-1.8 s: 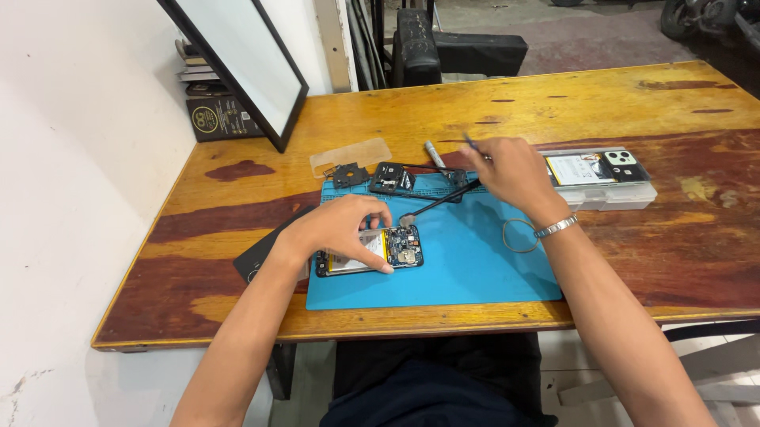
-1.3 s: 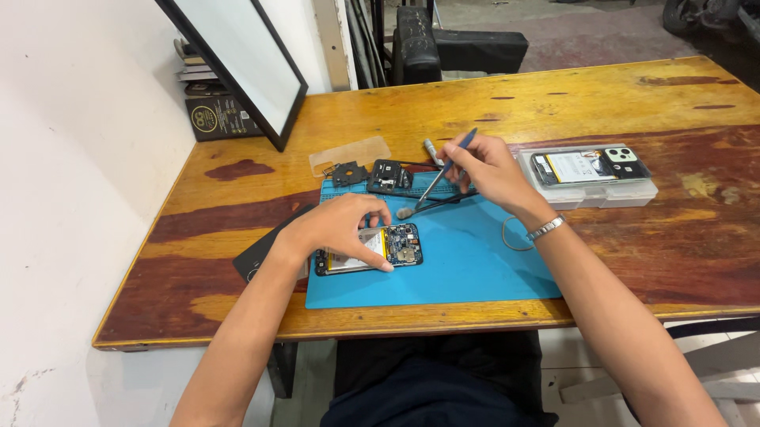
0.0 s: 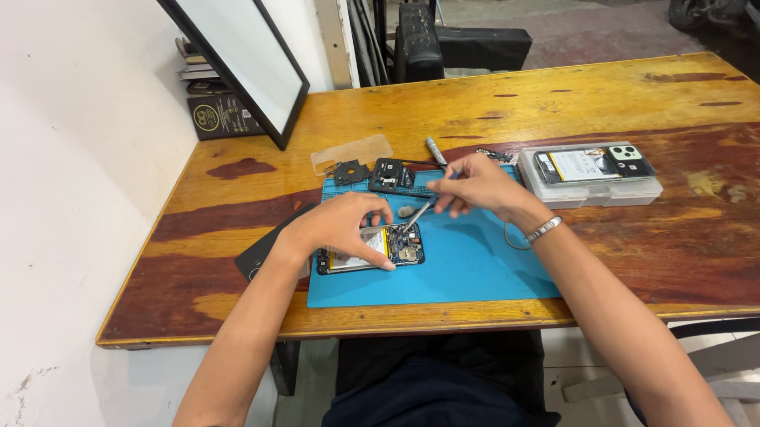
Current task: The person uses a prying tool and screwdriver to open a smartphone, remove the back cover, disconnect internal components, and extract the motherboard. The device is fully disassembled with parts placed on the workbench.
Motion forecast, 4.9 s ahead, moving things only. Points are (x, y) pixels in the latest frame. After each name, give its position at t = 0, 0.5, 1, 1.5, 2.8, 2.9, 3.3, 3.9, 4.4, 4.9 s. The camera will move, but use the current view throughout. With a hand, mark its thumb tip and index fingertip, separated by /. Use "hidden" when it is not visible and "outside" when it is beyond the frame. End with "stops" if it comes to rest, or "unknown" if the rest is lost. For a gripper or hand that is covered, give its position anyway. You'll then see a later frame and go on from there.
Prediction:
blue-handled metal prying tool: (432, 202) (441, 204) (438, 208) (438, 211) (439, 200) (434, 199) (412, 225) (413, 228) (422, 218) (420, 202)
left hand: (387, 272)/(386, 226) (387, 273)/(387, 227) (386, 272)/(386, 226) (387, 273)/(387, 227) (394, 250)/(384, 225) (386, 208)/(378, 218) (383, 201)/(378, 215) (382, 201)/(378, 216) (384, 202)/(379, 216) (384, 192)/(382, 211)
right hand: (429, 184)/(447, 192) (439, 195)/(460, 206) (439, 201)/(458, 212) (437, 198)/(460, 211) (437, 196)/(453, 202) (436, 191)/(444, 195) (419, 215)/(419, 215) (414, 226)/(419, 224) (422, 220)/(427, 221) (433, 195)/(434, 193)

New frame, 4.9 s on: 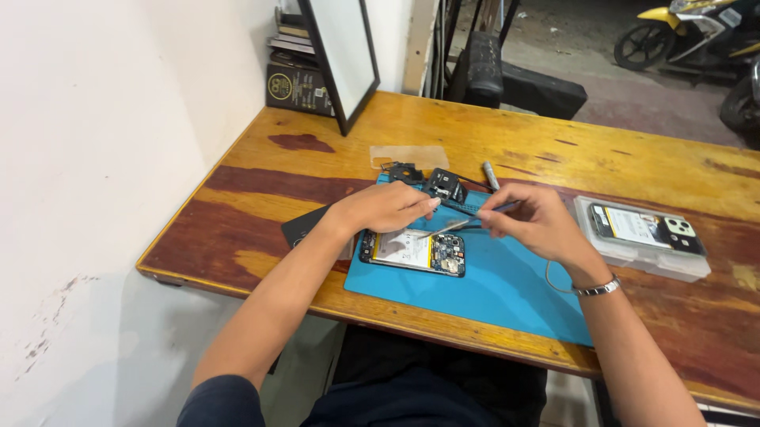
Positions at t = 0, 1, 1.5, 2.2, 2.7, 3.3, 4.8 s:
blue-handled metal prying tool: (468, 221) (476, 214) (447, 191) (448, 199) (452, 194) (466, 178) (448, 216)
left hand: (436, 202)/(425, 220) (424, 176)/(416, 199) (425, 183)/(414, 200) (405, 276)/(405, 230) (410, 264)/(402, 235) (416, 243)/(413, 233) (414, 247)/(410, 230)
right hand: (483, 218)/(484, 216) (486, 217)/(475, 210) (452, 169)/(455, 163) (447, 180)/(449, 180) (457, 175)/(459, 172) (480, 151)/(482, 147) (453, 192)/(459, 198)

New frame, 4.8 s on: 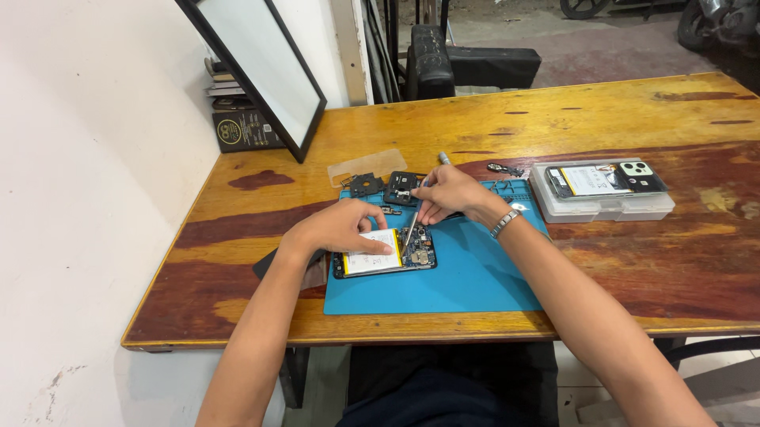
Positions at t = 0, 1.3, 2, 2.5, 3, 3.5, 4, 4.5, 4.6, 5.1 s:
blue-handled metal prying tool: (417, 213) (452, 184) (459, 156) (459, 163) (443, 185) (428, 209) (428, 209) (424, 217) stops
black cleaning brush: (457, 215) (464, 198) (460, 169) (459, 168) (449, 200) (454, 218) stops
white phone battery with yellow edges: (372, 253) (367, 222) (373, 220) (355, 213) (355, 213) (355, 213) (355, 213) hidden hidden hidden
left hand: (386, 254)/(381, 237) (378, 202)/(374, 202) (395, 209)/(380, 194) (422, 277)/(424, 221) (416, 284)/(414, 230) (413, 279)/(415, 232) (413, 278)/(415, 232) (413, 279)/(414, 232) (412, 278)/(413, 231) (410, 285)/(410, 229)
right hand: (415, 189)/(423, 193) (449, 200)/(449, 195) (446, 158)/(450, 158) (442, 165)/(445, 159) (431, 197)/(440, 185) (421, 174)/(424, 194) (424, 182)/(426, 201) (410, 188)/(420, 207) stops

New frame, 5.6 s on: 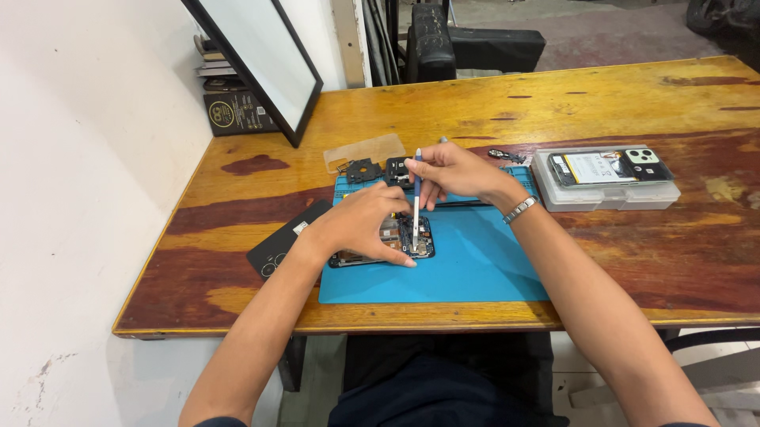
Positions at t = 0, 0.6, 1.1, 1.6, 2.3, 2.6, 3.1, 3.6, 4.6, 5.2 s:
blue-handled metal prying tool: (417, 198) (409, 203) (411, 211) (412, 202) (407, 205) (409, 210) (421, 188) (469, 142) (459, 188) (445, 198)
black cleaning brush: (456, 204) (456, 204) (456, 204) (456, 204) (456, 204) (456, 204) (456, 204) (456, 204) (446, 203) (429, 173)
phone motherboard: (416, 237) (416, 237) (416, 237) (416, 237) (416, 237) (416, 237) (415, 238) (409, 221) (361, 146) (359, 156)
left hand: (409, 271)/(405, 217) (409, 270)/(405, 217) (408, 270)/(405, 216) (405, 272)/(405, 215) (405, 271)/(409, 219) (406, 273)/(408, 222) (407, 273)/(410, 219) (412, 212)/(410, 206) (362, 150)/(357, 137) (363, 157)/(365, 151)
right hand: (409, 163)/(415, 185) (400, 179)/(405, 196) (403, 192)/(409, 204) (399, 172)/(407, 188) (397, 170)/(407, 191) (398, 174)/(409, 196) (414, 147)/(421, 172) (471, 93)/(466, 118) (446, 209)/(440, 185) (432, 177)/(436, 180)

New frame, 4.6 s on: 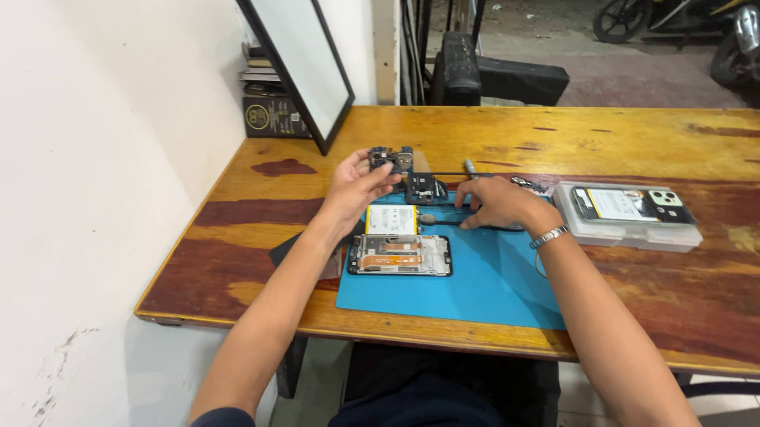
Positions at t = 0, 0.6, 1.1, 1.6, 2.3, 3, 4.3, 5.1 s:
blue-handled metal prying tool: (481, 211) (468, 219) (468, 219) (468, 219) (468, 219) (468, 219) (468, 219) hidden
black cleaning brush: (468, 224) (456, 193) (453, 190) (455, 190) (445, 188) (442, 190) (467, 202) (455, 208)
phone motherboard: (391, 161) (387, 171) (395, 174) (397, 181) (393, 175) (391, 176) (418, 205) (410, 201)
left hand: (391, 165)/(385, 152) (390, 172)/(392, 166) (395, 175)/(399, 170) (399, 181)/(405, 176) (393, 177)/(398, 170) (393, 177)/(399, 170) (408, 187)/(425, 196) (401, 182)/(416, 191)
right hand: (465, 230)/(461, 206) (455, 198)/(458, 201) (438, 191)/(453, 200) (441, 196)/(450, 205) (431, 184)/(442, 192) (428, 188)/(440, 198) (444, 207)/(470, 218) (438, 211)/(463, 222)

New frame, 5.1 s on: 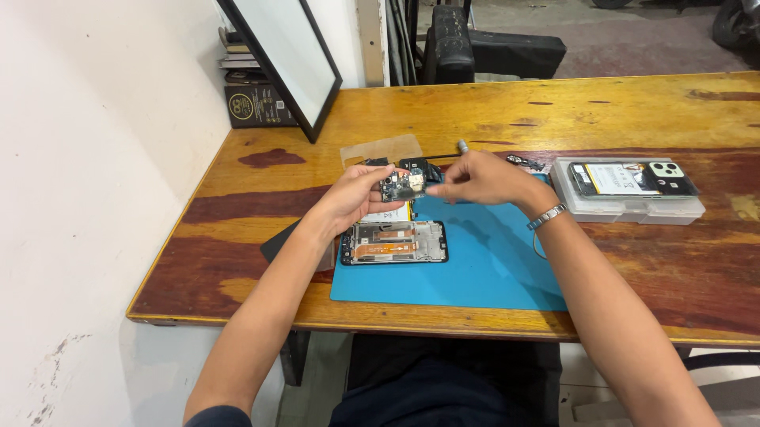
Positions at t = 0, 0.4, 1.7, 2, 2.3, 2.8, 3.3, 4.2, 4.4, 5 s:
black cleaning brush: (446, 191) (439, 182) (431, 187) (432, 191) (436, 182) (444, 181) (441, 180) (441, 161) stops
left hand: (392, 166)/(408, 175) (389, 163)/(405, 171) (381, 156)/(398, 163) (379, 153)/(403, 172) (381, 155)/(406, 173) (389, 159)/(409, 177) (386, 159)/(406, 174) (399, 186)/(398, 169) (408, 195)/(409, 182) (417, 195)/(415, 180)
right hand: (431, 194)/(457, 205) (426, 187)/(452, 196) (418, 193)/(449, 201) (416, 190)/(451, 199) (416, 185)/(444, 197) (422, 186)/(449, 189) (424, 184)/(456, 196) (425, 163)/(439, 166) (418, 174)/(421, 170) (419, 170)/(431, 183)

